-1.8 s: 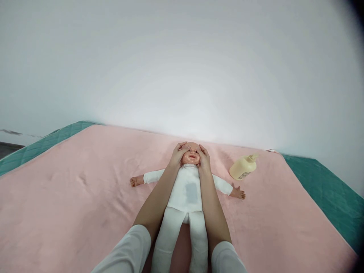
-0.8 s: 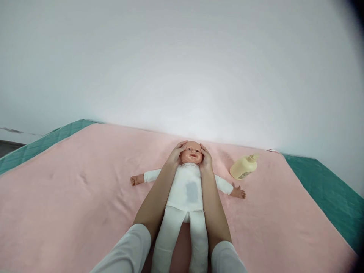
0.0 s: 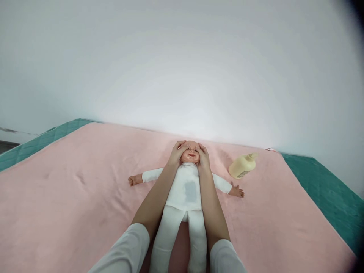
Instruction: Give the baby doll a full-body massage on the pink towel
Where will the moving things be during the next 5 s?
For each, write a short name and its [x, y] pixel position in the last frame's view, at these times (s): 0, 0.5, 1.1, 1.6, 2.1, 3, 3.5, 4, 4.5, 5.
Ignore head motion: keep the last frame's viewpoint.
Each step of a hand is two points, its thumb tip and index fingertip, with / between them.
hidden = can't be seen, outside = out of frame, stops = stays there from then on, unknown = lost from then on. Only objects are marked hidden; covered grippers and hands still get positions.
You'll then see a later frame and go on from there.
left hand: [189, 145]/[186, 142] [188, 144]/[186, 141] [188, 143]/[186, 142] [190, 145]/[186, 142] [188, 144]/[186, 142] [186, 144]/[185, 141] [183, 139]/[186, 141] [186, 145]/[183, 138] [188, 160]/[184, 146] [190, 161]/[186, 150]
right hand: [196, 146]/[199, 144] [198, 148]/[199, 144] [198, 146]/[199, 144] [195, 147]/[199, 144] [197, 146]/[199, 144] [197, 148]/[198, 144] [198, 148]/[198, 143] [199, 147]/[202, 146] [189, 161]/[199, 147] [190, 161]/[200, 150]

